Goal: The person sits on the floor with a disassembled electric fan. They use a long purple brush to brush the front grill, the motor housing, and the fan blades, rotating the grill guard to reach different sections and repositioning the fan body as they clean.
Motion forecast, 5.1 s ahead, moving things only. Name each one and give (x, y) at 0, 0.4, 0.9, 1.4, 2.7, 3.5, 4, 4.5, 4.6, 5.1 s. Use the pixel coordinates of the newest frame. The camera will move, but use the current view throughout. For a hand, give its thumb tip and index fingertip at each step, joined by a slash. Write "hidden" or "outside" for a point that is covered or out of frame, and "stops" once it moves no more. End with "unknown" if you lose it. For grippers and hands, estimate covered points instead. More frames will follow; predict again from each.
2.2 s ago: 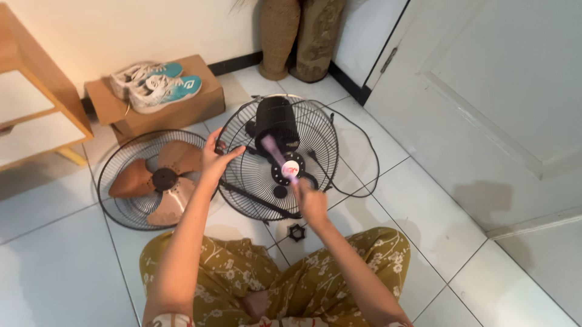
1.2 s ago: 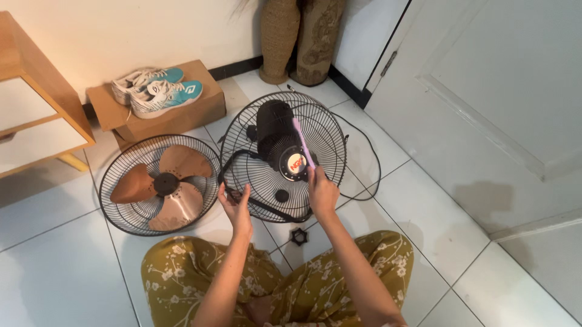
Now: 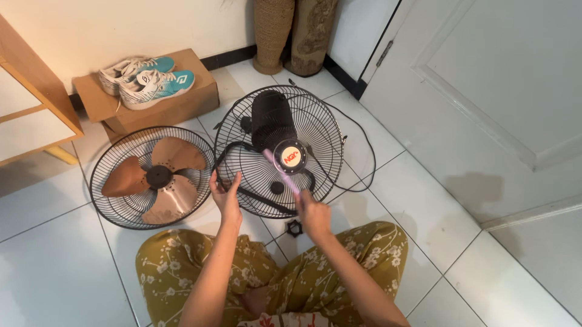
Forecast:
purple toothbrush: (282, 174) (289, 161) (358, 159) (339, 135) (270, 151) (272, 147) (271, 167) (283, 171) (279, 176) (275, 164)
black wire front fan grill with logo badge: (282, 153) (281, 153) (284, 149) (280, 149) (278, 161) stops
left hand: (239, 175)/(218, 168) (237, 174)/(216, 168) (229, 172)/(194, 173) (238, 149)/(222, 144) (234, 171)/(220, 169) stops
right hand: (296, 194)/(305, 197) (307, 175)/(312, 181) (333, 157)/(339, 171) (326, 135)/(338, 133) (285, 174)/(293, 177) (287, 170)/(294, 174) (294, 180)/(302, 183) (296, 192)/(304, 196) (297, 192)/(305, 197) (289, 185)/(297, 189)

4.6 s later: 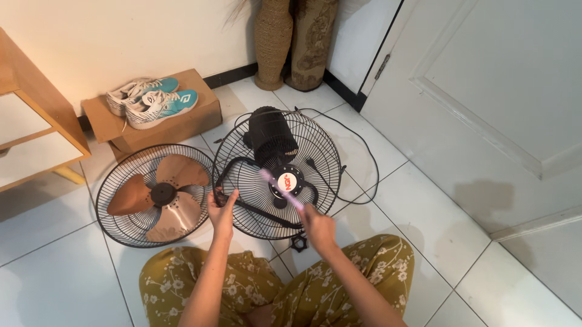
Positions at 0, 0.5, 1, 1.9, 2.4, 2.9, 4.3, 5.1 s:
purple toothbrush: (283, 190) (278, 178) (267, 157) (315, 178) (307, 171) (277, 175) (294, 151) (295, 172)
left hand: (235, 189)/(223, 186) (236, 189)/(225, 186) (238, 192)/(227, 189) (240, 197)/(231, 201) (254, 211)/(248, 217) (252, 210)/(246, 215) (249, 210)/(242, 214) (248, 210)/(242, 215)
right hand: (301, 206)/(309, 211) (292, 199)/(301, 203) (279, 181)/(288, 187) (316, 189)/(319, 196) (311, 199)/(316, 206) (292, 198)/(302, 202) (299, 179)/(304, 187) (309, 196)/(315, 204)

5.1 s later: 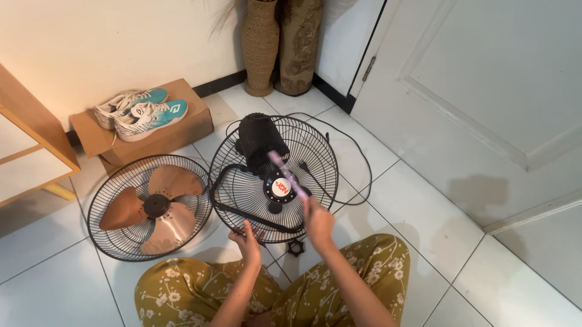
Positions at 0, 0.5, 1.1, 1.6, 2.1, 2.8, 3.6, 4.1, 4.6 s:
purple toothbrush: (289, 176) (305, 179) (285, 181) (276, 185) (286, 185) (303, 177) (266, 170) (291, 161) (282, 170)
left hand: (243, 217)/(238, 222) (247, 217)/(243, 224) (229, 160)/(210, 154) (229, 181)/(221, 187) (227, 184)/(222, 191) (228, 185)/(222, 191) (229, 184)/(223, 192) (229, 189)/(225, 195) (227, 189)/(224, 196)
right hand: (304, 200)/(310, 207) (308, 202)/(312, 210) (298, 201)/(306, 206) (296, 205)/(302, 208) (296, 214)/(303, 219) (305, 206)/(309, 209) (279, 194)/(289, 200) (303, 184)/(311, 193) (296, 196)/(303, 203)

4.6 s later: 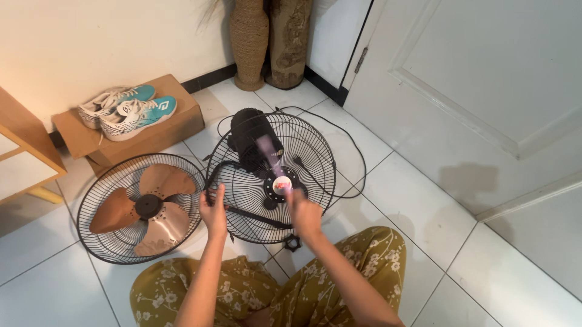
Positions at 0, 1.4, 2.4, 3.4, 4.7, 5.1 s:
purple toothbrush: (276, 165) (289, 190) (293, 181) (250, 160) (292, 139) (285, 143)
black wire front fan grill with logo badge: (275, 179) (241, 190) (256, 188) (258, 183) (258, 176) (255, 179)
left hand: (221, 186)/(218, 193) (181, 214)/(182, 216) (196, 211)/(198, 218) (204, 201)/(203, 204) (208, 204)/(202, 204) (231, 144)/(188, 120)
right hand: (291, 191)/(298, 198) (291, 218)/(287, 225) (296, 212)/(297, 217) (261, 184)/(275, 190) (300, 166)/(306, 176) (287, 169)/(290, 177)

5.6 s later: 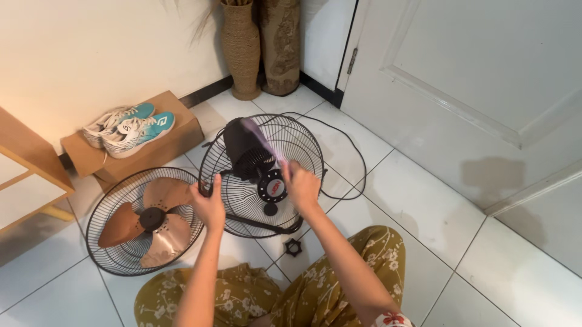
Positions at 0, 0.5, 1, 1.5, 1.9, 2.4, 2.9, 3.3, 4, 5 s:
purple toothbrush: (266, 144) (279, 143) (288, 141) (303, 144) (263, 153) (273, 158) (305, 146) (280, 151) (339, 150) (247, 168)
left hand: (219, 176)/(207, 185) (217, 184)/(211, 195) (217, 185)/(213, 197) (214, 192)/(213, 200) (219, 195)/(217, 202) (222, 199)/(225, 209) (228, 209)/(236, 218) (228, 208)/(236, 217) (207, 197)/(169, 194) (209, 171)/(193, 173)
right hand: (286, 162)/(293, 172) (285, 164)/(293, 176) (291, 159)/(298, 170) (305, 168)/(310, 180) (276, 179)/(284, 186) (289, 180)/(296, 186) (303, 173)/(307, 182) (295, 174)/(300, 182) (321, 157)/(326, 167) (264, 196)/(272, 202)

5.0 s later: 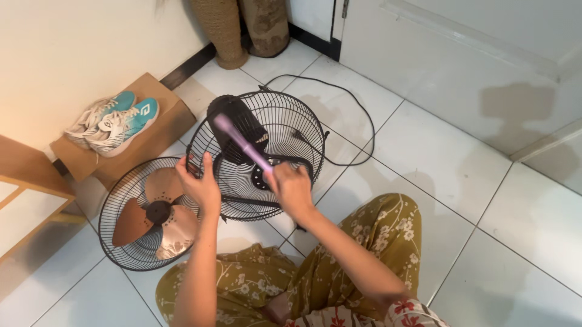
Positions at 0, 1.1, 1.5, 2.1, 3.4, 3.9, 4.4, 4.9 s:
purple toothbrush: (246, 145) (251, 147) (282, 142) (290, 143) (266, 144) (253, 131) (280, 117) (281, 124)
black wire front fan grill with logo badge: (257, 158) (269, 157) (270, 158) (274, 156) (273, 149) (270, 151) (267, 155) (257, 160)
left hand: (208, 154)/(192, 158) (215, 157)/(206, 164) (215, 159)/(209, 167) (215, 160)/(211, 168) (227, 189)/(225, 191) (224, 191)/(224, 194) (218, 196)/(219, 192) (246, 111)/(211, 90)
right hand: (268, 173)/(277, 177) (276, 168)/(287, 170) (299, 166)/(308, 171) (306, 169)/(314, 173) (291, 164)/(302, 167) (273, 155)/(287, 161) (292, 147)/(300, 155) (291, 154)/(296, 159)

